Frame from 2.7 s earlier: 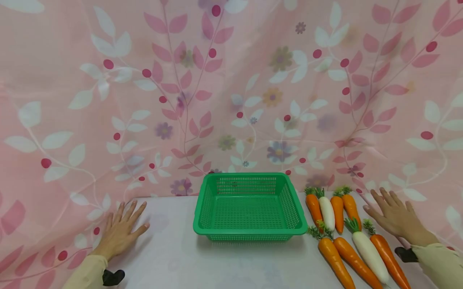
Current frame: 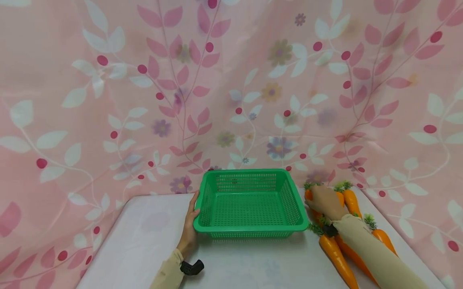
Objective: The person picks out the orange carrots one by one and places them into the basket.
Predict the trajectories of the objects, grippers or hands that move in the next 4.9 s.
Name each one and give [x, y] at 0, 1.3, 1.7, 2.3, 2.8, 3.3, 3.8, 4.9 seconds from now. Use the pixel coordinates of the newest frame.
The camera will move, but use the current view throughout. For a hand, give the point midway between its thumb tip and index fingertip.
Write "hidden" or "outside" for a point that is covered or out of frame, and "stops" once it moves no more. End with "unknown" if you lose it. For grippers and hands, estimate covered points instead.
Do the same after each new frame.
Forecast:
orange carrot: [313, 206] [312, 205] [312, 205] [310, 196] [309, 184] [303, 177] [289, 179] [260, 185]
right hand: [308, 202] [304, 191] [306, 192] [307, 184] [309, 172] [306, 164] [290, 167] [260, 174]

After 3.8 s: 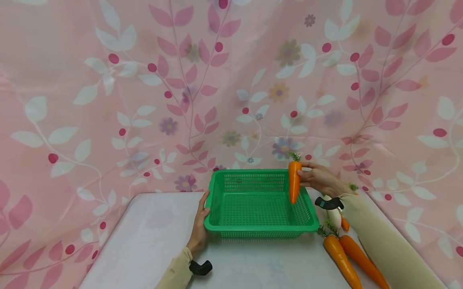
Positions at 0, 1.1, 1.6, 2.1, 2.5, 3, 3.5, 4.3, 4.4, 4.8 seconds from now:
orange carrot: [294, 180] [266, 185] [255, 185] [247, 189] [242, 192] [235, 199] [232, 203] [228, 204] stops
right hand: [296, 168] [266, 174] [256, 177] [251, 178] [246, 180] [240, 188] [235, 191] [231, 193] [231, 193] [229, 197]

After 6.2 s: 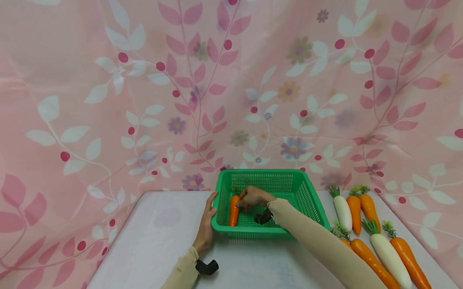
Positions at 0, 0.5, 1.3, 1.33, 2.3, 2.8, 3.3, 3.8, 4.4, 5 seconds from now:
right hand: [235, 204] [236, 204] [259, 195] [260, 195] [313, 183] [345, 190] [357, 197] [356, 200] [356, 202] [352, 204]

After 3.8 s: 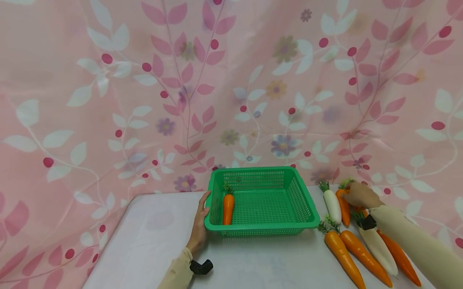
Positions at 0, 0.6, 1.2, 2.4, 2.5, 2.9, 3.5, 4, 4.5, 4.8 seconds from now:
orange carrot: [344, 206] [344, 207] [344, 207] [342, 203] [342, 200] [340, 191] [324, 182] [307, 178] [291, 181] [284, 183]
right hand: [345, 193] [344, 195] [341, 198] [340, 190] [341, 188] [341, 179] [324, 170] [307, 165] [291, 168] [284, 169]

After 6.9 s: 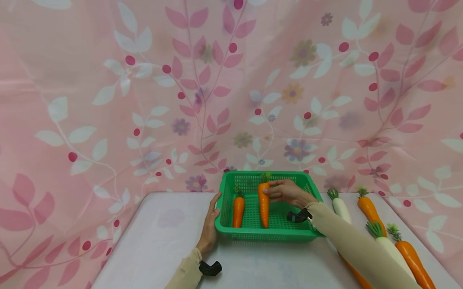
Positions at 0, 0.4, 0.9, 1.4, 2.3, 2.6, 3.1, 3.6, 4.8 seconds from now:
orange carrot: [264, 203] [260, 205] [255, 207] [254, 209] [253, 210] stops
right hand: [265, 188] [261, 191] [255, 195] [255, 197] [255, 198] [254, 200] [253, 202] stops

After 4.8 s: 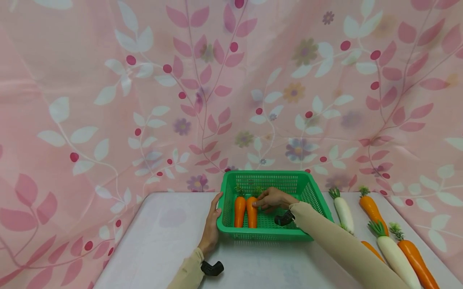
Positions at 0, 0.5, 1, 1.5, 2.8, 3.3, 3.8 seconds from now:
right hand: [254, 204] [256, 202] [272, 196] [291, 192] [367, 195] [369, 203] [369, 204]

